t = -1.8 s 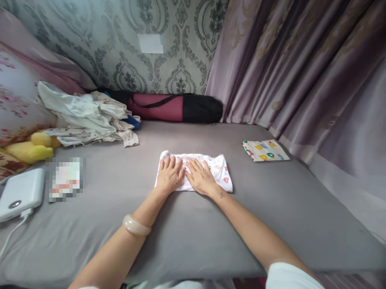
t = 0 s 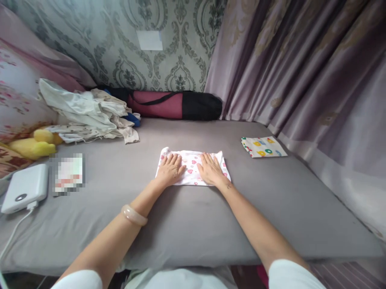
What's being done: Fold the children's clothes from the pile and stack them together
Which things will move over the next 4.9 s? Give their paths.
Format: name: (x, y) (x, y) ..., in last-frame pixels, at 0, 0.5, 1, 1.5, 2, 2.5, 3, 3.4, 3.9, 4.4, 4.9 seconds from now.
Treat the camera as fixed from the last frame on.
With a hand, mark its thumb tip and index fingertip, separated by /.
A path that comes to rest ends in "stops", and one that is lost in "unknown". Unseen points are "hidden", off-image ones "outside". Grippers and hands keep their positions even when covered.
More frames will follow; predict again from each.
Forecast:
white garment with pink print: (192, 168) (192, 168) (195, 168) (194, 167) (183, 166) (174, 165) (172, 167) (172, 166) (169, 167) (173, 165) (172, 166)
left hand: (185, 166)/(181, 157) (173, 163)/(169, 155) (193, 161)/(192, 152) (197, 164)/(194, 154) (182, 164)/(184, 155) (159, 156)/(162, 160) (165, 158)/(161, 167) (158, 160)/(157, 169) (151, 158)/(154, 162) (144, 157)/(147, 160) (151, 158)/(155, 156)
right hand: (199, 164)/(202, 154) (214, 160)/(216, 153) (221, 166)/(223, 170) (217, 158)/(213, 158) (185, 149)/(187, 149) (161, 157)/(167, 156) (174, 149)/(171, 151) (180, 148)/(183, 137) (169, 151)/(176, 138) (152, 165)/(156, 155) (163, 163)/(165, 154)

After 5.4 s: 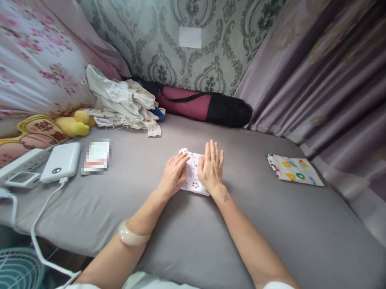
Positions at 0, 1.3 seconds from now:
white garment with pink print: (193, 173) (227, 143)
left hand: (184, 166)/(191, 158) (216, 152)/(225, 136)
right hand: (198, 161)/(204, 148) (223, 151)/(215, 154)

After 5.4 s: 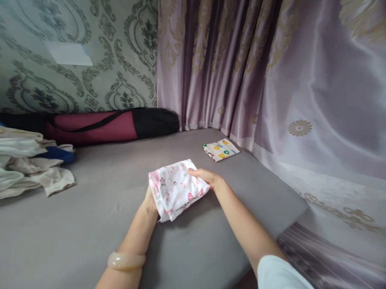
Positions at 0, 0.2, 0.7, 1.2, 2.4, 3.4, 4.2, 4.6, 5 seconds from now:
white garment with pink print: (178, 189) (189, 181) (204, 170) (234, 146) (220, 147) stops
left hand: (165, 173)/(178, 173) (172, 171)/(180, 173) (167, 174)/(168, 173) (157, 174)/(157, 173) (157, 174)/(158, 172) (159, 173)/(159, 172) (157, 172)/(156, 173) (57, 176)/(59, 170) (8, 162)/outside
right hand: (187, 171)/(183, 175) (198, 169)/(192, 172) (212, 167)/(210, 163) (240, 147)/(239, 142) (228, 152)/(232, 146) (214, 146)/(216, 143) (169, 172)/(170, 166) stops

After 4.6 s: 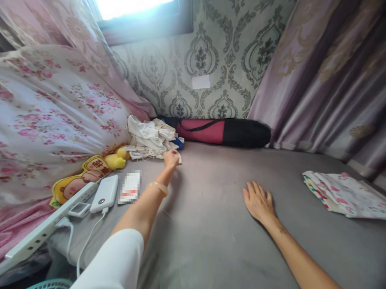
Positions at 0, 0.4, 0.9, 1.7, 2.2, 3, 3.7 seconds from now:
white baby shirt with bear: (144, 132) (144, 132) (161, 137) (200, 149) (242, 187) (235, 196) (240, 193)
left hand: (177, 157)/(178, 154) (164, 143)/(163, 139) unknown
right hand: (246, 191)/(248, 184) (246, 192)/(248, 184) (246, 192)/(248, 185) (246, 192)/(248, 184) (269, 191)/(264, 183) (245, 191)/(243, 197) (292, 186)/(288, 181)

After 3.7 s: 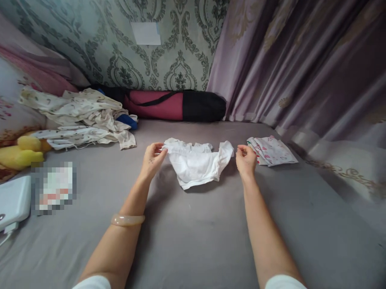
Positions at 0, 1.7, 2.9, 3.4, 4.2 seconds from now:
white baby shirt with bear: (197, 165) (227, 182) (217, 189) (210, 188) (193, 104)
left hand: (169, 150)/(165, 147) (174, 159)/(176, 154) (204, 177)/(201, 175) (190, 159)/(186, 160) (165, 122)/(163, 121)
right hand: (238, 151)/(235, 147) (262, 157)/(261, 147) (240, 149)/(241, 147) (237, 150)/(236, 151) (232, 124)/(225, 124)

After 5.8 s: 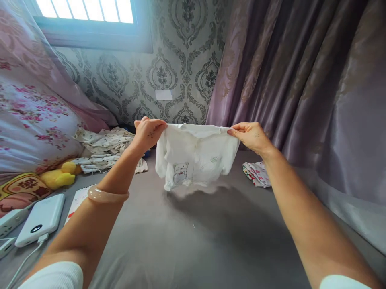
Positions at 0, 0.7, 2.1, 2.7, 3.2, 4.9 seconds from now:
white baby shirt with bear: (197, 157) (204, 165) (199, 157) (193, 203) (194, 201) (192, 191)
right hand: (227, 126)/(227, 129) (223, 130)/(222, 132) (242, 129)/(239, 130) (217, 163)/(214, 163) (212, 166)/(211, 166) (227, 182)/(231, 185)

